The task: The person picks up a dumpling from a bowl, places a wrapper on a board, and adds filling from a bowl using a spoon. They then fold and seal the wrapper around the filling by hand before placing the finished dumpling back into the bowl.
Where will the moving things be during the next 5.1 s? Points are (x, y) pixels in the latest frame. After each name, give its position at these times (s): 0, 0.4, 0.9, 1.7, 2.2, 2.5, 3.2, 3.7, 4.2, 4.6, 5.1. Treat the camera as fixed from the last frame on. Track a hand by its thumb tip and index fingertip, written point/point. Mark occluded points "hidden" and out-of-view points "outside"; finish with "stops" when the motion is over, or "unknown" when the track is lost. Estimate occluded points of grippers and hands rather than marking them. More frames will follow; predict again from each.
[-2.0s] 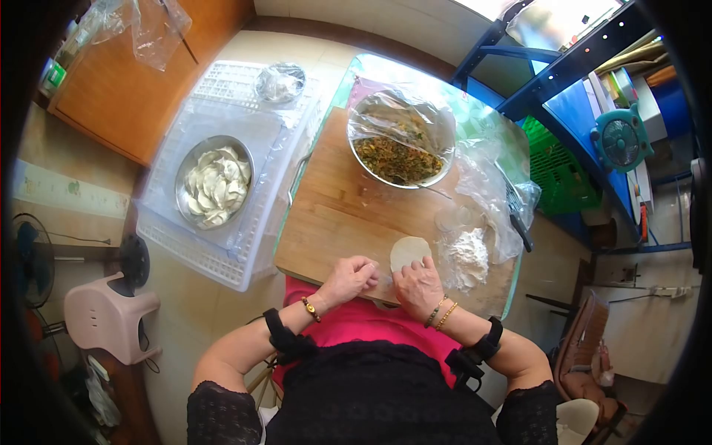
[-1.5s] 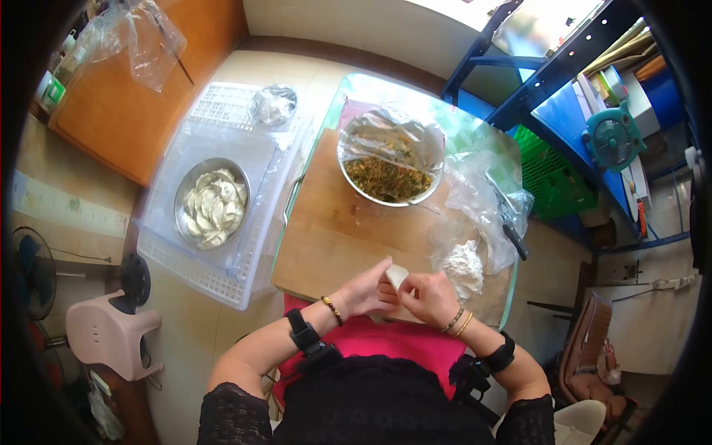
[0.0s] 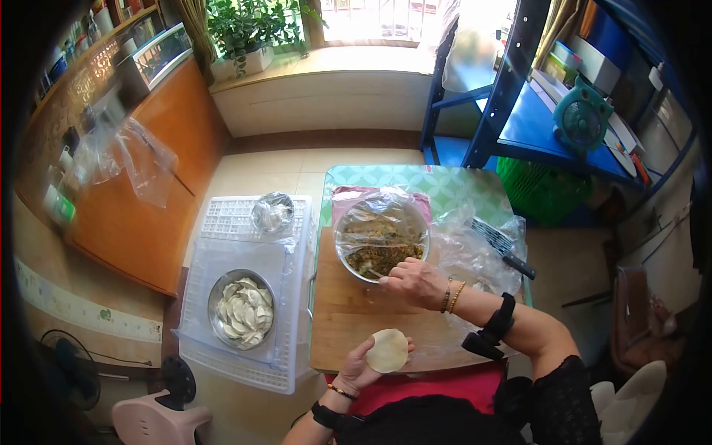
round dumpling wrapper: (387, 350) (388, 350) (390, 351) (384, 349) (383, 350) (385, 350) (379, 351) (382, 348) (371, 337) (372, 333) (375, 329)
metal spoon: (375, 274) (398, 277) (385, 268) (397, 273) (408, 273) (389, 270) (394, 267) (394, 274) (396, 272) (402, 268) (404, 276)
left hand: (372, 336)/(399, 332) (375, 337)/(401, 333) (379, 338)/(401, 334) (374, 336)/(396, 333) (372, 336)/(394, 333) (376, 336)/(397, 334) (370, 337)/(390, 334) (373, 335)/(393, 332) (360, 323)/(383, 318) (362, 321)/(383, 314) (366, 317)/(386, 311)
right hand: (393, 288)/(387, 285) (412, 282)/(408, 276) (399, 282)/(395, 275) (406, 278)/(406, 276) (421, 279)/(420, 274) (400, 278)/(395, 270) (407, 276)/(397, 270) (400, 280)/(399, 278) (405, 278)/(401, 274) (414, 278)/(413, 275) (416, 284)/(414, 280)

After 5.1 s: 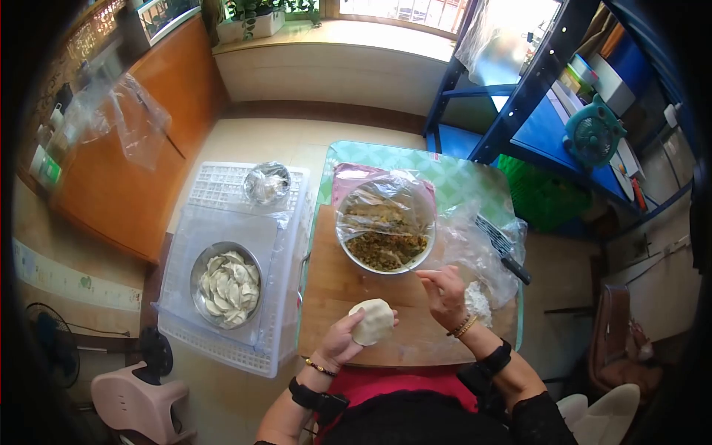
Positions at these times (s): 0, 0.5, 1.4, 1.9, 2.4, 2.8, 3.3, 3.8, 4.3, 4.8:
round dumpling wrapper: (372, 322) (371, 320) (367, 317) (365, 314) (360, 313) (356, 312) (349, 302) (353, 295) (358, 288) (363, 281)
metal spoon: (406, 268) (402, 270) (408, 253) (397, 256) (404, 253) (399, 261) (391, 262) (400, 260) (411, 259) (414, 265)
right hand: (422, 279)/(421, 275) (417, 278)/(414, 275) (419, 258)/(422, 257) (407, 260)/(406, 257) (416, 262)/(416, 259) (411, 259)/(413, 261) (402, 260)/(400, 262) (419, 252)/(410, 256) (433, 254)/(423, 257) (445, 261)/(430, 263)

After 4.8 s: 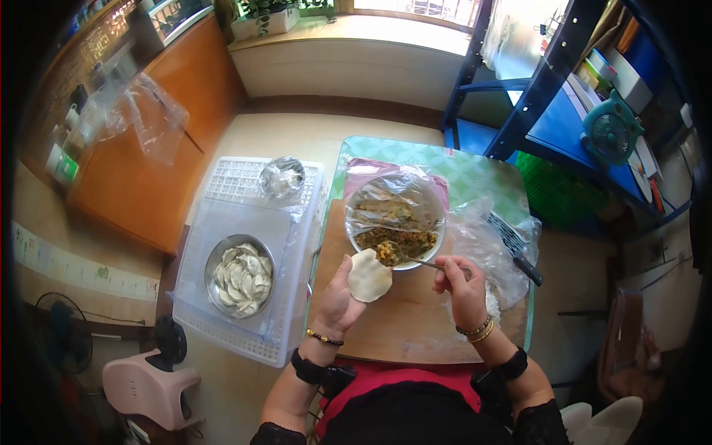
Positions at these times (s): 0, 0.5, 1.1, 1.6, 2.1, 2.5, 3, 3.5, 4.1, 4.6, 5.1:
round dumpling wrapper: (368, 276) (373, 285) (374, 287) (364, 291) (361, 291) (358, 290) stops
metal spoon: (418, 261) (399, 290) (397, 298) (399, 257) (397, 263) (401, 260) (402, 256) (413, 255) (392, 282) (386, 296) (387, 298)
left hand: (346, 256)/(375, 252) (344, 262)/(382, 261) (345, 264)/(386, 263) (337, 268)/(375, 269) unknown
right hand: (449, 259)/(435, 260) (417, 307)/(414, 299) (414, 317)/(411, 309) (417, 270)/(414, 262) (411, 277)/(407, 269) (415, 262)/(411, 260) (425, 249)/(416, 253) (438, 250)/(427, 253) (418, 290)/(410, 284) (403, 316)/(398, 305) (403, 320)/(400, 309)

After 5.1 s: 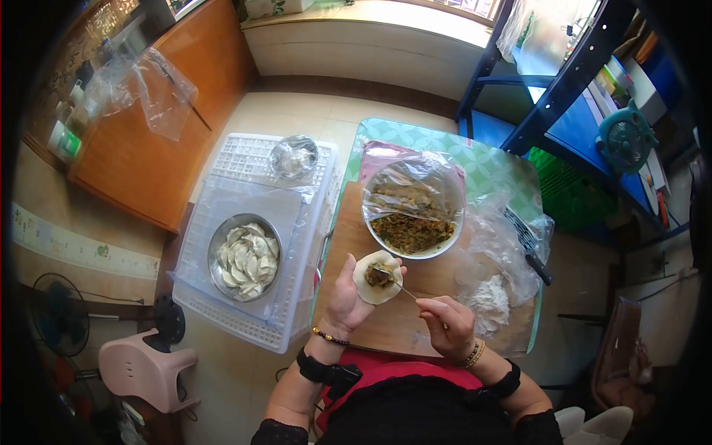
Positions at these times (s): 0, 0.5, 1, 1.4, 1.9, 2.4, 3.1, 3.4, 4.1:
round dumpling wrapper: (372, 273) (370, 274) (374, 277) (377, 282) (392, 303) (414, 318) (418, 324) (422, 323) (420, 338)
metal spoon: (404, 288) (409, 289) (407, 290) (422, 255) (431, 260) stops
right hand: (422, 313)/(420, 301) (429, 316)/(428, 307) (429, 312)/(425, 305) (441, 276)/(440, 269) (459, 293)/(474, 267) (446, 311)/(440, 317) (436, 321)/(433, 322) (439, 319)/(436, 320) (435, 326)/(435, 320)

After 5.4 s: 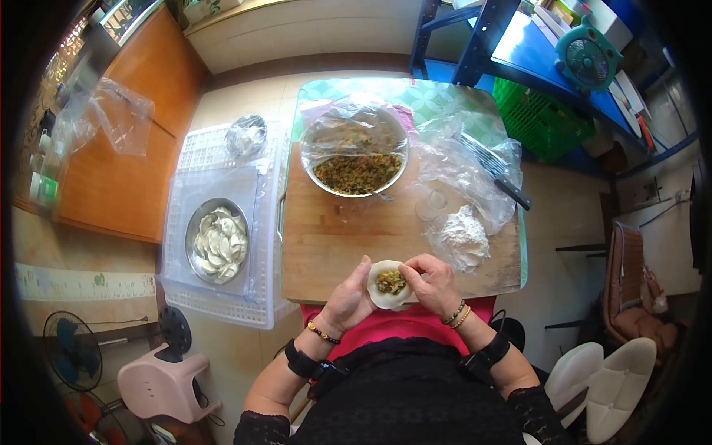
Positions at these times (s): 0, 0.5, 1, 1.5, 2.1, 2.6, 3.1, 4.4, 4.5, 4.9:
round dumpling wrapper: (388, 284) (390, 287) (388, 293) (387, 295) (394, 300) (395, 300) (379, 284) (384, 296) stops
left hand: (363, 255)/(399, 264) (369, 259)/(402, 268) (377, 262)/(403, 272) (375, 260)/(408, 277) (382, 268)/(409, 285) (382, 268)/(411, 282) (356, 259)/(387, 265) (362, 264)/(391, 272) (366, 264)/(397, 276) (369, 261)/(401, 277)
right hand: (404, 267)/(405, 268) (404, 270)/(403, 269) (397, 281)/(399, 278) (399, 281)/(398, 281) (406, 276)/(406, 281) (403, 278)/(403, 279) (401, 281)/(401, 282) (401, 279)/(405, 271) (399, 281)/(403, 269) (401, 279)/(401, 279)

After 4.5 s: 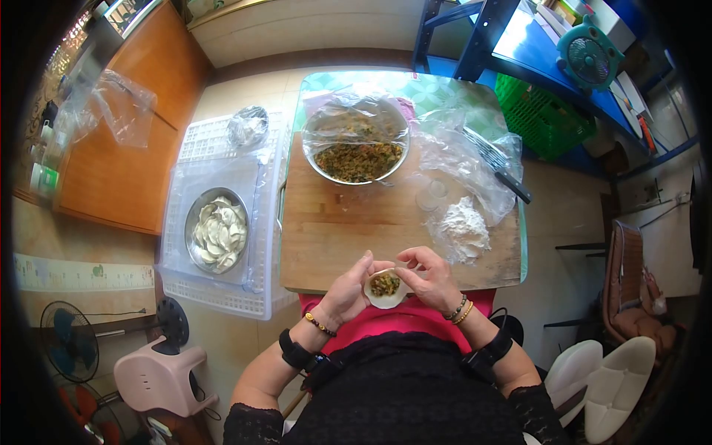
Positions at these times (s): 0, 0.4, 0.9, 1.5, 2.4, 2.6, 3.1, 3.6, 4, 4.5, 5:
round dumpling wrapper: (385, 288) (386, 285) (389, 278) (390, 292) (397, 297) (393, 288) (389, 280) (386, 269) (392, 276) (395, 282) (396, 275)
left hand: (366, 251)/(397, 264) (369, 248)/(401, 266) (372, 248)/(402, 262) (387, 260)/(397, 276) (384, 258)/(413, 278) (376, 254)/(410, 274) (371, 253)/(399, 261) (374, 252)/(391, 251) (381, 260)/(398, 259) (406, 291)/(410, 272) (397, 279)/(401, 265)
right hand: (398, 269)/(403, 257) (401, 267)/(400, 268) (401, 266)/(401, 266) (397, 276)/(399, 272) (398, 274)/(402, 276) (411, 260)/(407, 255) (406, 266)/(406, 266) (410, 295)/(402, 276) (403, 291)/(405, 286) (409, 283)/(414, 272) (408, 285)/(410, 267)

